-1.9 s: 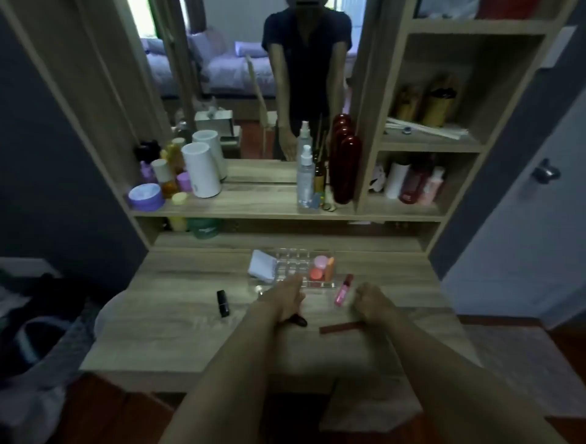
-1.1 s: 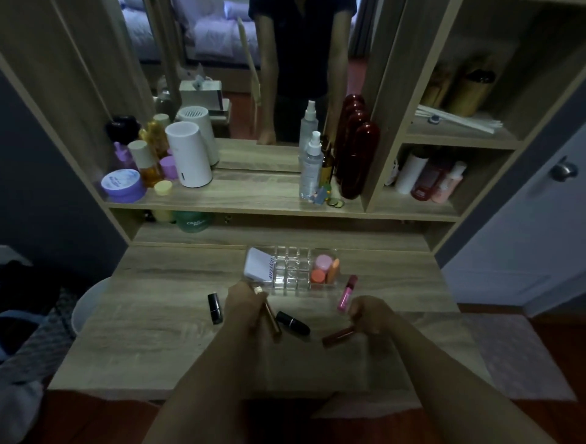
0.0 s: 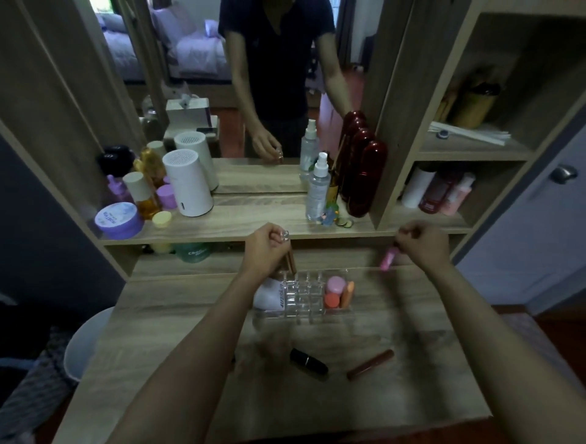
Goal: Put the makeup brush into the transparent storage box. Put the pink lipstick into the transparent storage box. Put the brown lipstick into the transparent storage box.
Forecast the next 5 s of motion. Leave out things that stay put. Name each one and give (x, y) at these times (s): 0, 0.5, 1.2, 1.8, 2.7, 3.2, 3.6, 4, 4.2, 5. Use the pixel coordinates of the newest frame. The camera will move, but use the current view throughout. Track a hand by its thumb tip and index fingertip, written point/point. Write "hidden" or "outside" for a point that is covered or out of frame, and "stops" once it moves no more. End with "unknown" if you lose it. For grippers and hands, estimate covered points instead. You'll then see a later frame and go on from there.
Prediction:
gold makeup brush: (289, 255) (287, 266) stops
pink lipstick: (390, 255) (309, 268) (305, 275) stops
brown lipstick: (370, 364) (370, 364) (370, 364) (370, 364) (378, 286) (324, 263) (315, 271) stops
left hand: (285, 244)/(286, 235) (284, 256)/(287, 251) (288, 268)/(290, 257) (274, 304)/(275, 300) (253, 313)/(249, 305) (250, 310)/(251, 305) (253, 308)/(254, 306) (254, 308)/(255, 306) (246, 311)/(247, 306) (241, 337)/(221, 337)
right hand: (398, 236)/(401, 233) (315, 264)/(308, 256) (310, 271)/(302, 258) (397, 342)/(384, 332) (398, 278)/(390, 273) (333, 252)/(324, 252) (325, 266)/(315, 265) (321, 270)/(312, 269) (327, 265)/(319, 246) (313, 365)/(313, 339)

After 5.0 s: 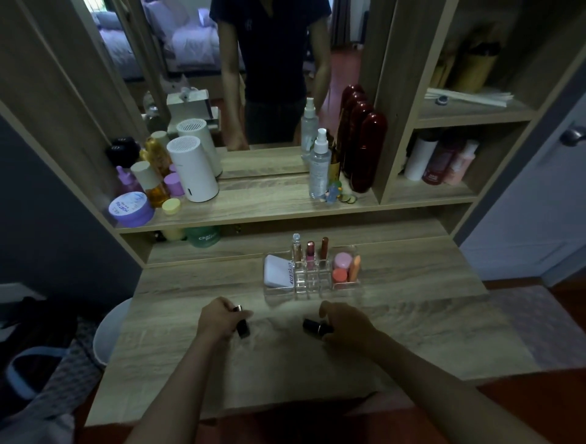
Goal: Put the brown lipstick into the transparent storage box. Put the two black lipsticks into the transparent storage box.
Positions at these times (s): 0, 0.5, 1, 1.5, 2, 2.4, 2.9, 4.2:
black lipstick with silver band: (241, 322) (255, 304) (291, 255) (295, 260) (298, 264) (298, 264) (298, 264) hidden
rounded black lipstick: (318, 328) (321, 320) (321, 259) (320, 250) (314, 262) (313, 264) stops
left hand: (254, 312)/(235, 314) (256, 304)/(245, 300) (295, 264)/(289, 251) (295, 268)/(295, 258) (294, 272)/(298, 267) (294, 270)/(299, 265) (298, 268)/(298, 262) (311, 240)/(310, 240)
right hand: (324, 336)/(323, 312) (325, 315)/(324, 310) (327, 258)/(326, 249) (321, 251)/(318, 243) (319, 255)/(313, 253) (318, 259)/(311, 259) (316, 257)/(308, 255) (325, 238)/(322, 237)

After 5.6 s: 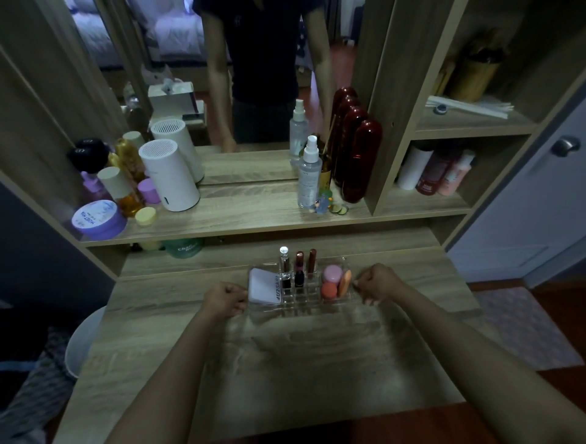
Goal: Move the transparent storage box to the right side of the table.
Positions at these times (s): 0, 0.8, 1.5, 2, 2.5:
transparent storage box: (299, 286) (302, 286) (360, 278) (399, 275) (407, 274)
left hand: (242, 296)/(246, 299) (247, 294)/(252, 299) (307, 289)/(313, 290) (344, 284)/(352, 285) (349, 283)/(359, 285)
right hand: (358, 283)/(361, 294) (360, 291)/(359, 297) (412, 277)/(414, 283) (450, 272)/(452, 277) (459, 278)/(460, 284)

